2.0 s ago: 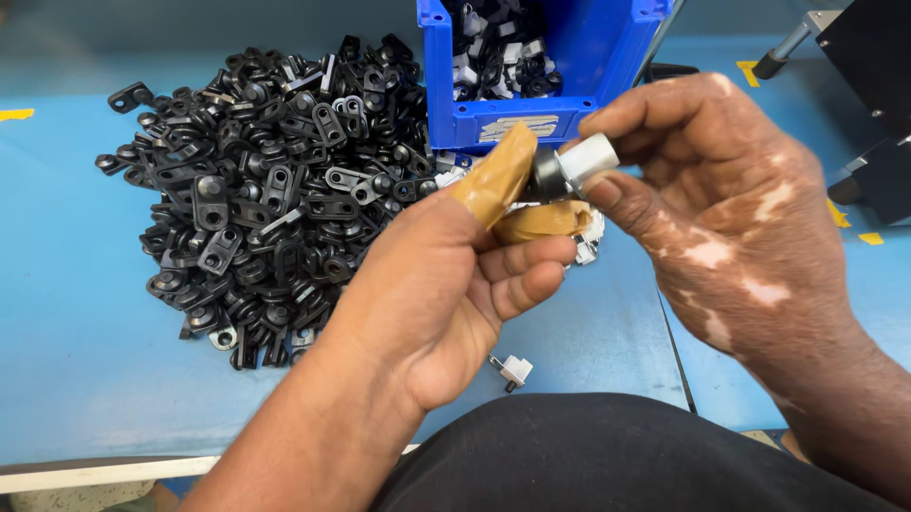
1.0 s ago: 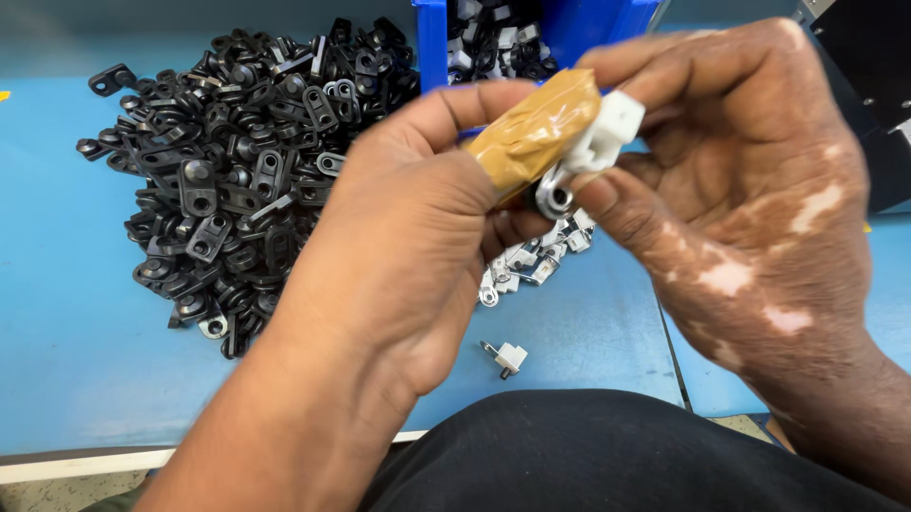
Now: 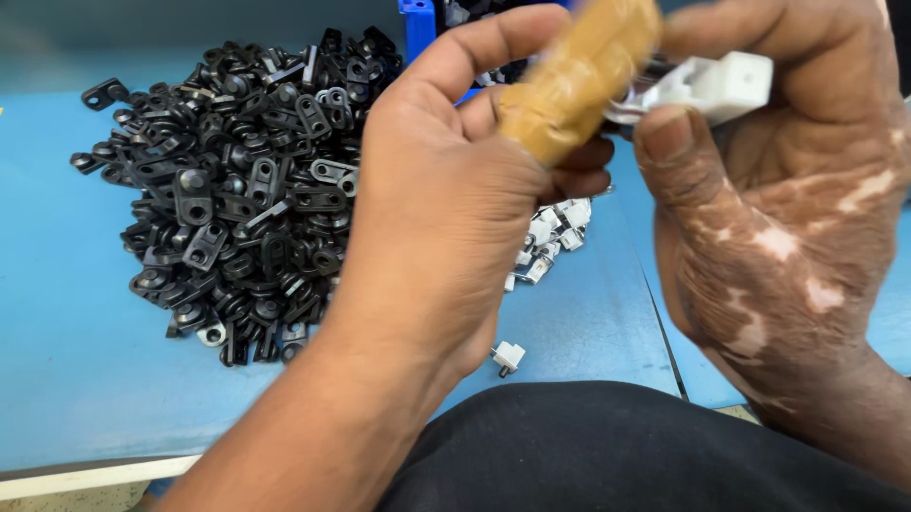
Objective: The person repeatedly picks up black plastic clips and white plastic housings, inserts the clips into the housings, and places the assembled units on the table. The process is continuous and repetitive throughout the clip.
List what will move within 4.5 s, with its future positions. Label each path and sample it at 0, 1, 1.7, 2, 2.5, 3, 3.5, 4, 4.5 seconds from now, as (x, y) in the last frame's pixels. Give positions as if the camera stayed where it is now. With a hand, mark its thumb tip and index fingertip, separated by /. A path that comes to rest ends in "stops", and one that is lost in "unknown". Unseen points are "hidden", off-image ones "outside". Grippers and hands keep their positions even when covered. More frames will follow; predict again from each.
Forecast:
black oval plastic clip: (636, 97) (628, 71) (594, 103) (583, 143) (596, 137) (600, 143) (622, 128) hidden hidden
white plastic housing with metal tab: (719, 87) (719, 75) (629, 135) (595, 176) (614, 163) (601, 187) (636, 171) hidden hidden
white plastic housing with metal tab: (508, 356) (508, 356) (508, 356) (508, 356) (508, 356) (508, 356) (508, 356) (508, 356) (559, 246)
left hand: (556, 117)/(559, 39) (580, 93)/(577, 47) (558, 96)/(564, 51) (556, 125)/(565, 103) (548, 161)/(557, 138) (563, 193)/(566, 147) (569, 187)/(560, 115) (368, 168)/(380, 149) (448, 267)/(467, 204)
right hand: (650, 146)/(699, 94) (652, 101)/(695, 66) (595, 191)/(641, 111) (532, 200)/(614, 132) (578, 211)/(645, 150) (564, 235)/(633, 152) (562, 231)/(617, 144) (546, 305)/(540, 261) (553, 242)/(545, 253)

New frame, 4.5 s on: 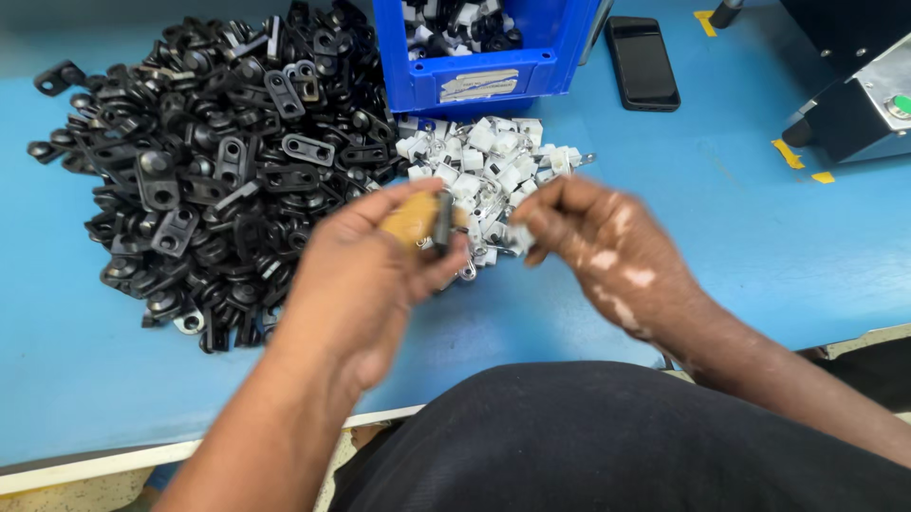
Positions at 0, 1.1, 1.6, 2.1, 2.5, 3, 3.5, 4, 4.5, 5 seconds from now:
black oval plastic clip: (443, 222) (555, 184) (544, 195) (554, 144) (542, 126) (527, 102) (572, 92) (526, 129) hidden hidden
white plastic housing with metal tab: (521, 238) (564, 123) (571, 126) (628, 103) (680, 86) (571, 129) (561, 163) (526, 165) hidden hidden
left hand: (422, 259)/(438, 192) (533, 161)/(534, 100) (537, 139)/(530, 90) (533, 133)/(530, 108) (535, 95)/(523, 22) (502, 88)/(503, 22) (514, 177)/(500, 98) (480, 190)/(496, 104) (329, 192)/(312, 159) (402, 263)/(393, 243)
right hand: (530, 228)/(523, 239) (570, 150)/(573, 117) (559, 177)/(603, 99) (598, 138)/(635, 78) (611, 118)/(621, 107) (558, 170)/(600, 91) (537, 224)/(614, 133) (506, 219)/(560, 124) (523, 121)/(540, 75) (462, 256)/(474, 232)

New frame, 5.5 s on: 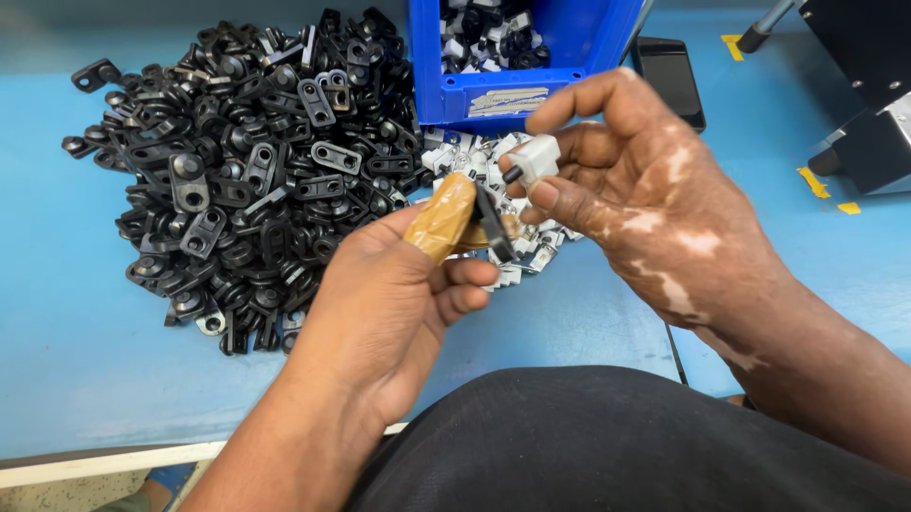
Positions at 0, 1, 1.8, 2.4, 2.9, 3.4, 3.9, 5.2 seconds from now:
black oval plastic clip: (492, 223) (568, 178) (570, 169) (582, 134) (594, 99) (568, 128) (545, 165) hidden
white plastic housing with metal tab: (532, 159) (591, 112) (613, 106) (699, 122) (649, 135) (556, 189) (566, 193) hidden
left hand: (452, 213)/(479, 214) (552, 165)/(552, 88) (541, 155)/(524, 95) (572, 111)/(557, 49) (530, 153)/(543, 53) (542, 132)/(529, 78) (530, 194)/(518, 147) (438, 253)/(463, 234)
right hand: (535, 190)/(543, 142) (592, 151)/(592, 95) (595, 146)/(641, 80) (621, 114)/(661, 79) (589, 142)/(624, 94) (519, 233)/(591, 148) (526, 237)/(568, 163) (515, 212)/(517, 186)

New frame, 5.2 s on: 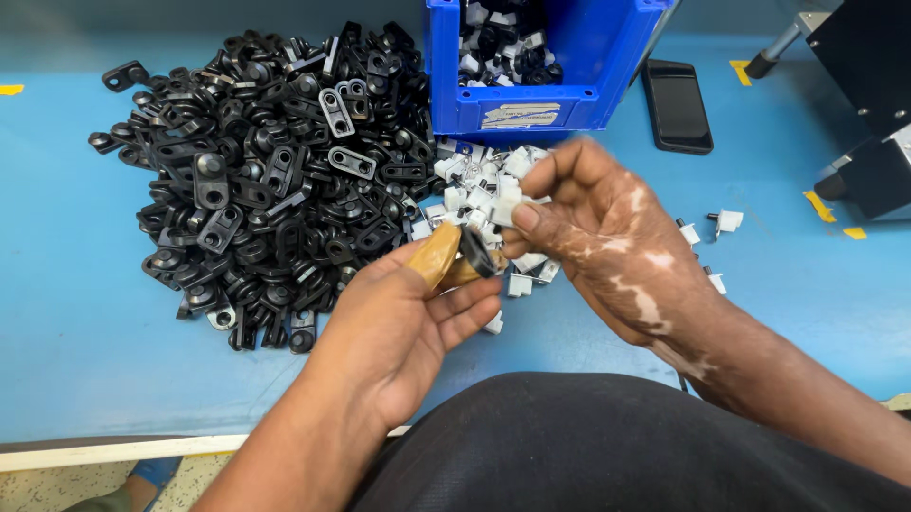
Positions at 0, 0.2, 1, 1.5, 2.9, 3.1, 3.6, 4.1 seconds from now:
black oval plastic clip: (477, 252) (466, 212) (346, 269) (231, 324) hidden hidden hidden outside
white plastic housing with metal tab: (510, 205) (509, 193) (569, 117) (214, 266) hidden hidden hidden outside
left hand: (444, 255)/(469, 237) (445, 221)/(473, 208) (540, 171)/(553, 92) (175, 292)/(144, 240) unknown
right hand: (520, 218)/(523, 193) (512, 214)/(510, 179) (557, 132)/(554, 100) (223, 291)/(220, 231) unknown

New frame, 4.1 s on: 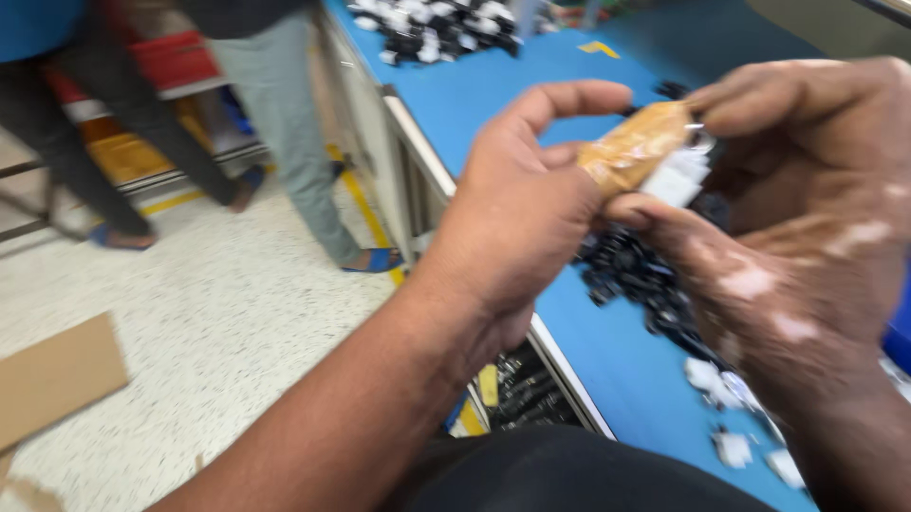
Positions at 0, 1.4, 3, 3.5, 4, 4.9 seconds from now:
black oval plastic clip: hidden hidden hidden (726, 284) (810, 312) outside
white plastic housing with metal tab: hidden hidden hidden (830, 218) outside outside
left hand: (639, 174)/(634, 90) (759, 213)/(759, 195) (635, 236)/(660, 196) (703, 249)/(711, 246) (783, 279)/(813, 264) outside
right hand: (636, 210)/(743, 132) (804, 357)/(839, 326) unknown

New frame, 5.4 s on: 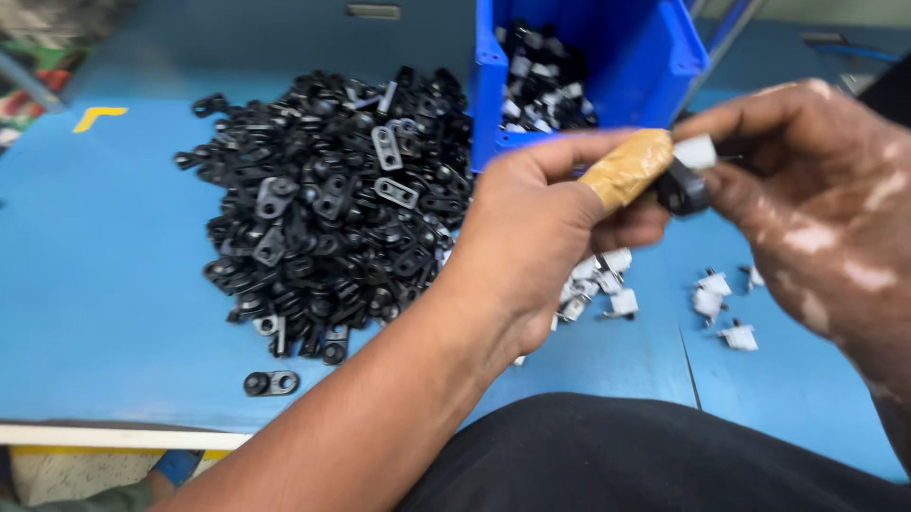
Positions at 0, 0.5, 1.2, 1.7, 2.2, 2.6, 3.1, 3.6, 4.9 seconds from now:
black oval plastic clip: (680, 188) (658, 186) (683, 163) (707, 168) (682, 103) (368, 162) (349, 172) (328, 184) hidden
white plastic housing with metal tab: (693, 152) (689, 133) (740, 138) (790, 131) (761, 113) (414, 182) (47, 386) (355, 199) hidden
left hand: (644, 162)/(663, 135) (624, 173)/(623, 139) (636, 163)/(645, 108) (675, 156)/(676, 92) (647, 116)/(647, 62) (346, 178)/(318, 97) (69, 351)/(12, 277) (311, 204)/(297, 135) (407, 180)/(419, 161)
right hand: (694, 170)/(701, 131) (700, 175)/(720, 127) (705, 167)/(756, 131) (753, 141)/(788, 118) (704, 135)/(720, 112) (378, 195)/(394, 143) (37, 433)/(11, 346) (317, 270)/(386, 136) (557, 260)/(565, 217)

